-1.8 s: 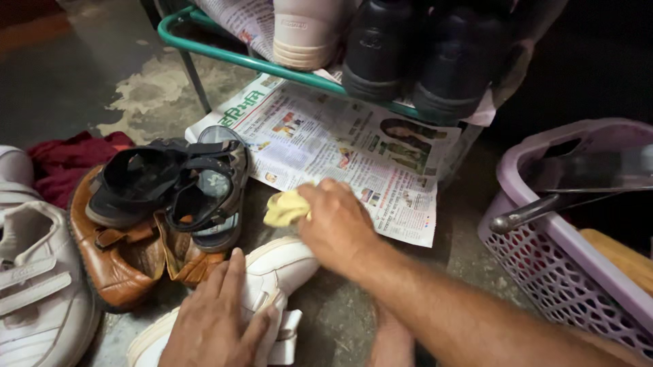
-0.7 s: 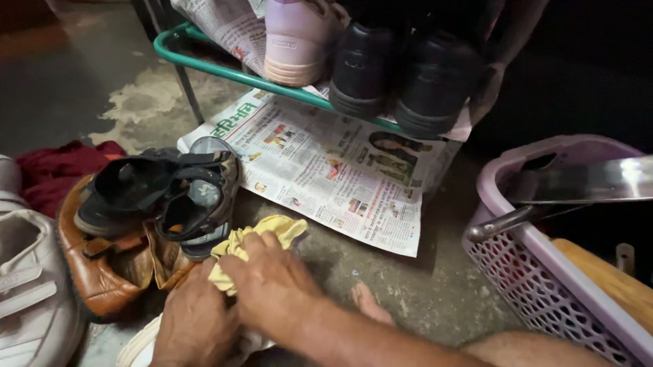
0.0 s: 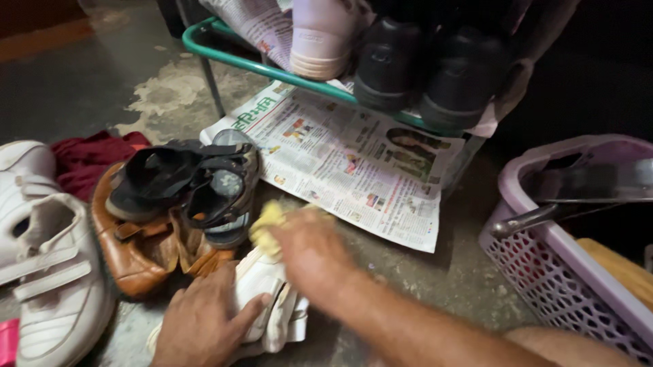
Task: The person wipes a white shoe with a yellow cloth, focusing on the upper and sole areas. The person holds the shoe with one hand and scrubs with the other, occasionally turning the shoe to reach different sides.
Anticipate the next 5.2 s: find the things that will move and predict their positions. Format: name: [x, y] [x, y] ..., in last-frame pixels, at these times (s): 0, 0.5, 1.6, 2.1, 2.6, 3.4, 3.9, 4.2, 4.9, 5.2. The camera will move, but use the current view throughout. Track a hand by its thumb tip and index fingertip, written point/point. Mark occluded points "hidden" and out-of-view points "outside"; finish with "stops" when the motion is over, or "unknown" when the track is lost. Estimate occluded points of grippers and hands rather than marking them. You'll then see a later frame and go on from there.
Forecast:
white velcro-strap shoe: [250, 291] [250, 292] [248, 292] [241, 294] [245, 298] [264, 278] [268, 270] [262, 279] [268, 275] [261, 280]
yellow cloth: [270, 228] [274, 226] [278, 222] [264, 232] [258, 241] [277, 222] [289, 214] [271, 228] [294, 220] [276, 231]
left hand: [260, 301]/[232, 266] [262, 302]/[240, 243] [256, 289]/[234, 243] [255, 290]/[234, 248] [248, 285]/[234, 267] [278, 262]/[259, 255] [279, 261]/[257, 251] [276, 272]/[260, 231] [288, 301]/[259, 227] [284, 292]/[265, 246]
right hand: [287, 255]/[269, 235] [288, 261]/[273, 234] [285, 261]/[271, 242] [275, 271]/[258, 238] [271, 277]/[241, 254] [295, 245]/[278, 225] [307, 235]/[286, 212] [278, 271]/[261, 247] [308, 246]/[289, 222] [288, 277]/[262, 258]

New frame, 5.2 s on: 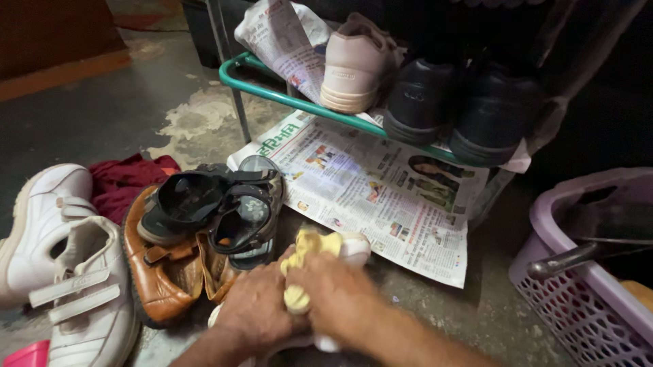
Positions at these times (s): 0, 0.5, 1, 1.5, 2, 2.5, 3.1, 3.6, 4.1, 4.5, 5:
white velcro-strap shoe: [291, 306] [295, 306] [294, 305] [295, 301] [296, 302] [305, 277] [308, 262] [337, 265] [332, 262] [327, 266] [328, 266]
yellow cloth: [307, 257] [303, 252] [301, 260] [313, 251] [320, 249] [325, 238] [325, 205] [353, 224] [345, 214] [347, 229] [344, 216]
left hand: [314, 320]/[295, 270] [314, 321]/[288, 259] [307, 326]/[280, 259] [299, 327]/[265, 261] [275, 332]/[258, 265] [311, 280]/[303, 189] [295, 224]/[304, 163] [318, 208]/[323, 167] [304, 200]/[314, 170] [299, 197]/[300, 165] [311, 214]/[305, 148]
right hand: [318, 305]/[293, 283] [321, 297]/[300, 263] [323, 280]/[307, 258] [340, 265]/[325, 246] [324, 262]/[326, 240] [315, 243]/[324, 229] [328, 217]/[327, 204] [348, 201]/[354, 216] [339, 206]/[336, 209] [332, 206]/[339, 224] [339, 203]/[334, 208]

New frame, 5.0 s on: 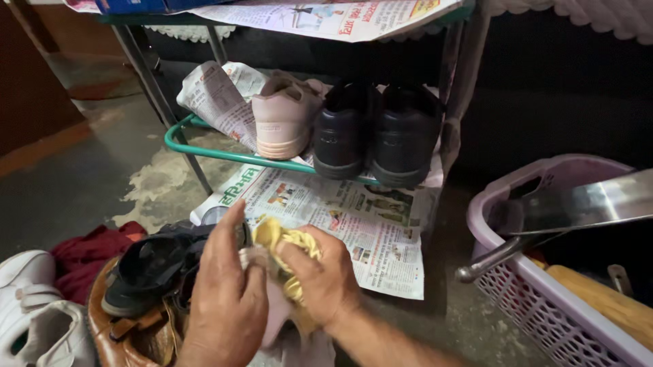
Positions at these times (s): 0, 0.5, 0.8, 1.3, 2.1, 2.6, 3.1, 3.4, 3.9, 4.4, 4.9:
white velcro-strap shoe: [273, 306] [273, 310] [283, 302] [291, 285] [290, 296] [295, 296] [292, 296] [287, 294] [279, 291] [271, 288] [266, 279]
yellow cloth: [288, 255] [279, 250] [305, 252] [314, 243] [280, 230] [289, 237] [289, 240] [270, 248] [280, 232] [281, 229] [284, 240]
left hand: [254, 261]/[236, 204] [246, 262]/[243, 211] [260, 254]/[243, 201] [273, 255]/[258, 198] [277, 252]/[259, 202] [274, 256]/[265, 200] [277, 255]/[270, 198] [289, 257]/[286, 214] [286, 251]/[290, 239] [257, 239]/[249, 233] [243, 247]/[249, 211]
right hand: [279, 245]/[279, 248] [274, 249]/[280, 249] [298, 237]/[299, 244] [307, 231]/[308, 241] [286, 228]/[291, 234] [290, 222]/[288, 230] [280, 218]/[284, 222] [263, 237]/[263, 233] [276, 234]/[280, 215] [276, 233]/[283, 220] [280, 239]/[282, 229]

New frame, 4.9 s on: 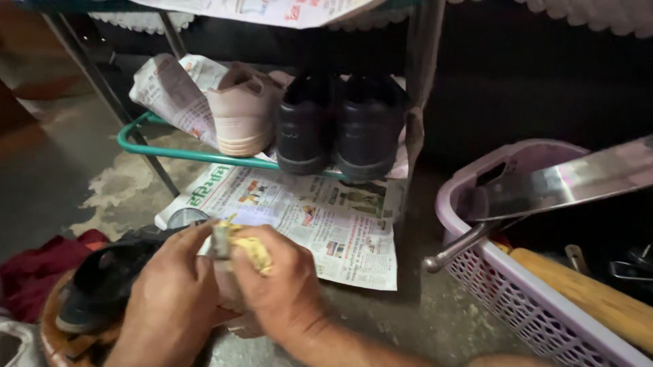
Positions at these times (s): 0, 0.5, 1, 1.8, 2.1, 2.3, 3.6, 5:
white velcro-strap shoe: [230, 288] [238, 287] [242, 292] [232, 297] [213, 299] [230, 297] [215, 309] [209, 308]
yellow cloth: [245, 248] [269, 256] [271, 258] [273, 272] [223, 266] [273, 274] [227, 277] [229, 279]
left hand: [203, 256]/[209, 218] [200, 248]/[201, 227] [213, 255]/[207, 236] [189, 258]/[194, 246] [190, 255]/[194, 246] [187, 258]/[193, 245] [185, 270]/[188, 253] [179, 288]/[177, 253]
right hand: [240, 247]/[243, 236] [260, 250]/[265, 242] [262, 258]/[276, 256] [271, 274]/[278, 257] [239, 284]/[241, 269] [270, 270]/[270, 257] [227, 286]/[217, 267] [239, 313]/[227, 267]

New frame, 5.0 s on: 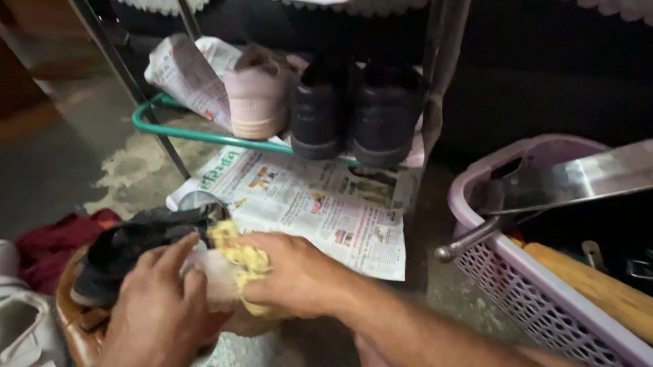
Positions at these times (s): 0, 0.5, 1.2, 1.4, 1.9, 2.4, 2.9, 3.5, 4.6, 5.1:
white velcro-strap shoe: [222, 287] [227, 290] [234, 288] [203, 295] [211, 314] [215, 310] [219, 302] [225, 296] [220, 333] [222, 339]
yellow cloth: [243, 260] [250, 259] [268, 263] [215, 257] [221, 268] [227, 274] [240, 270] [271, 266] [241, 321] [237, 328]
left hand: [195, 266]/[193, 233] [201, 272]/[195, 235] [207, 275]/[200, 230] [202, 275]/[193, 247] [197, 276]/[191, 240] [198, 278]/[196, 245] [196, 285]/[190, 250] [205, 282]/[194, 257] [238, 357]/[223, 305] outside/[225, 308]
right hand: [252, 292]/[241, 249] [245, 261]/[258, 247] [258, 244]/[274, 240] [215, 278]/[217, 255] [223, 291]/[223, 260] [225, 293]/[231, 268] [245, 284]/[245, 264] [271, 280]/[269, 260] [250, 328]/[248, 311] [246, 327]/[241, 312]

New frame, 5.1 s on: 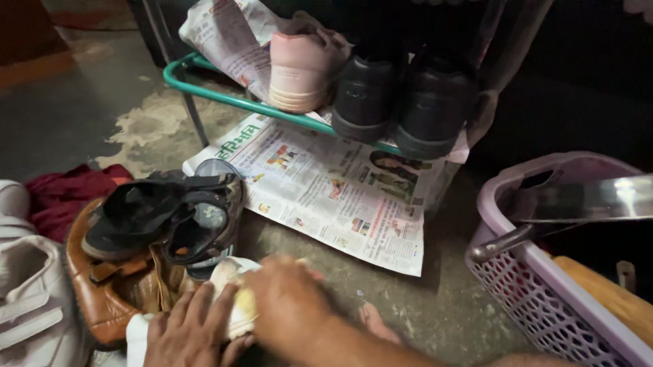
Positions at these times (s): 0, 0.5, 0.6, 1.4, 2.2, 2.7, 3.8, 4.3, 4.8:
yellow cloth: [246, 300] [254, 289] [258, 290] [280, 270] [269, 250] [278, 269] [236, 318] [231, 325] [260, 287]
left hand: [246, 339]/[230, 278] [242, 335]/[229, 272] [240, 333]/[224, 276] [244, 336]/[231, 272] [248, 332]/[233, 273] [246, 335]/[232, 276] [239, 343]/[227, 280] [226, 320]/[223, 283] [243, 346]/[206, 252]
right hand: [256, 299]/[251, 284] [268, 298]/[262, 284] [255, 318]/[239, 303] [285, 285]/[280, 275] [258, 276]/[270, 238] [277, 287]/[273, 275] [256, 326]/[250, 308] [248, 327]/[242, 310] [277, 300]/[273, 294]

